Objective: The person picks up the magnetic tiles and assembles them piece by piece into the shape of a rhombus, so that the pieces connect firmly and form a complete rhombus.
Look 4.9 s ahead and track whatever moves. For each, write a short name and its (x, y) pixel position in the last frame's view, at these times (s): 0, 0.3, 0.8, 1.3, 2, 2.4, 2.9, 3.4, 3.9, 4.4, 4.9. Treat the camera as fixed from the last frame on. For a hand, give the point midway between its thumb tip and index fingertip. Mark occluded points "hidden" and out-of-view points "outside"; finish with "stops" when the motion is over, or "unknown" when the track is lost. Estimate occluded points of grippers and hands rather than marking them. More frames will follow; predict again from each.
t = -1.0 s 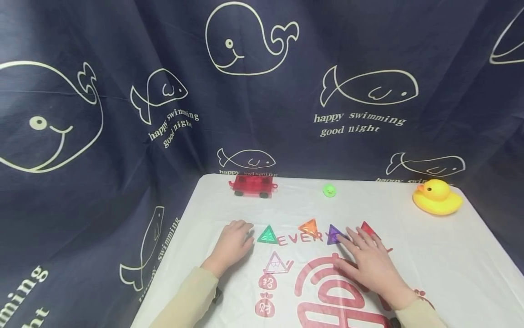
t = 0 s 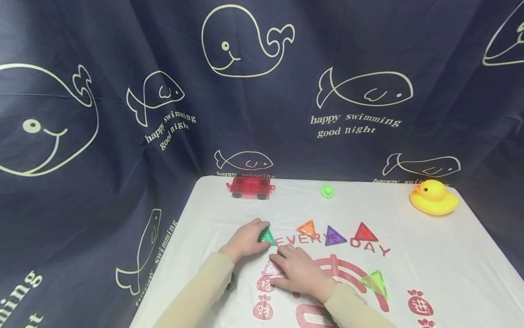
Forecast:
pink triangular magnetic tile: (272, 268) (270, 268) (271, 267) (274, 263) (277, 256) (277, 251) (277, 249) (275, 246) (272, 243) stops
left hand: (275, 234) (274, 236) (273, 236) (271, 236) (262, 233) (261, 234) (261, 240) (262, 245) (264, 245) stops
right hand: (275, 270) (273, 268) (273, 265) (278, 261) (281, 255) (281, 253) (281, 249) (278, 246) (275, 243) stops

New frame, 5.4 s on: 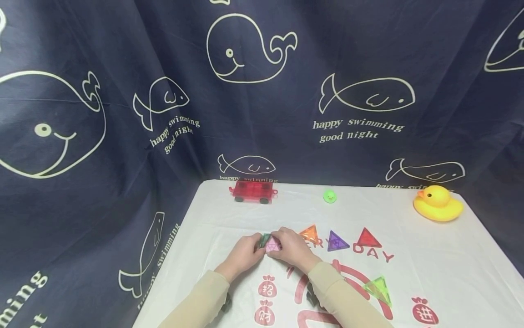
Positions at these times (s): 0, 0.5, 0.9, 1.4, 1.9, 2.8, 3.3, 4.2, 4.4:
orange triangular magnetic tile: (311, 233) (311, 233) (310, 233) (309, 232) (310, 232) (306, 231) (302, 231) (291, 234) (289, 236)
right hand: (274, 245) (275, 244) (293, 237) (316, 232) (318, 235) (312, 230) (309, 229) (299, 242) (297, 243)

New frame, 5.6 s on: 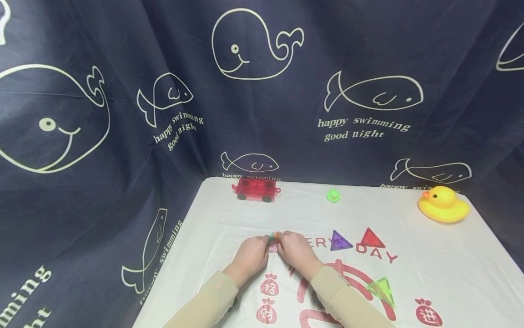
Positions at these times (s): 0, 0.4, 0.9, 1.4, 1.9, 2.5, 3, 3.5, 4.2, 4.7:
purple triangular magnetic tile: (340, 241) (340, 241) (340, 241) (340, 241) (340, 241) (344, 242) (344, 242) (341, 241) (328, 240) (321, 241)
red triangular magnetic tile: (372, 239) (372, 239) (372, 239) (372, 239) (372, 238) (372, 238) (372, 238) (368, 237) (355, 237) (342, 237)
left hand: (272, 244) (272, 244) (273, 245) (285, 236) (315, 248) (339, 244) (342, 239) (340, 241) (327, 240) (320, 241)
right hand: (283, 241) (282, 242) (282, 245) (307, 238) (355, 233) (375, 240) (372, 240) (368, 239) (354, 238) (342, 239)

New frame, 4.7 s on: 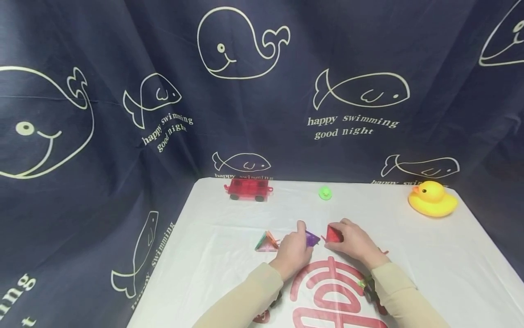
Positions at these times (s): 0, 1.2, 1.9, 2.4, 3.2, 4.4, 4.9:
red triangular magnetic tile: (333, 235) (312, 238) stops
lime green triangular magnetic tile: (363, 284) (363, 284) (363, 284) (363, 284) (363, 284) (368, 277) (368, 274)
right hand: (333, 236) (312, 239) (311, 239) (317, 241) (358, 269) (370, 286) (371, 283)

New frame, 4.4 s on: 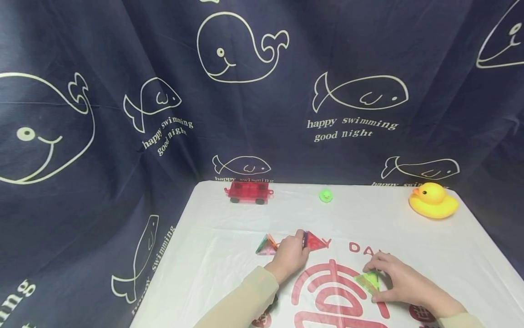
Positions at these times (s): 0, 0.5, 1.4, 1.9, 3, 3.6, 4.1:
lime green triangular magnetic tile: (369, 280) (369, 277) (359, 261) (356, 252) (339, 239) (333, 236) (326, 237)
right hand: (372, 288) (372, 285) (361, 263) (360, 253) (346, 246) (339, 245) (331, 244)

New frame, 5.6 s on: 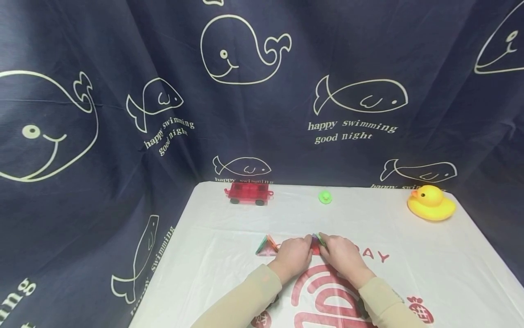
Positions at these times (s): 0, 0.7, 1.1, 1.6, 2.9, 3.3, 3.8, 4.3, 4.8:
dark green triangular magnetic tile: (262, 245) (262, 245) (262, 244) (262, 244) (265, 248) (268, 248) (280, 247) (288, 245) (295, 245)
pink triangular magnetic tile: (267, 251) hidden hidden (268, 250) (273, 246) (275, 246) (288, 244) (295, 243) hidden
orange triangular magnetic tile: (271, 241) (271, 241) (271, 242) (272, 244) (268, 238) (271, 238) (283, 236) (290, 235) (296, 234)
purple triangular magnetic tile: (314, 241) (311, 243) (311, 243) (311, 243) (326, 236) (324, 235) (314, 235) (308, 235) (303, 236)
red triangular magnetic tile: (316, 250) (316, 249) (316, 249) (316, 249) (324, 245) (323, 244) (313, 244) (307, 243) (301, 243)
lime green triangular magnetic tile: (321, 240) (322, 242) (323, 242) (323, 242) (333, 247) (331, 247) (320, 247) (312, 246) (307, 246)
left hand: (315, 246) (310, 240) (291, 228) (269, 234) (269, 246) (273, 244) (286, 243) (293, 242) (299, 240)
right hand: (326, 241) (326, 245) (333, 233) (323, 237) (338, 243) (333, 241) (323, 241) (317, 239) (310, 240)

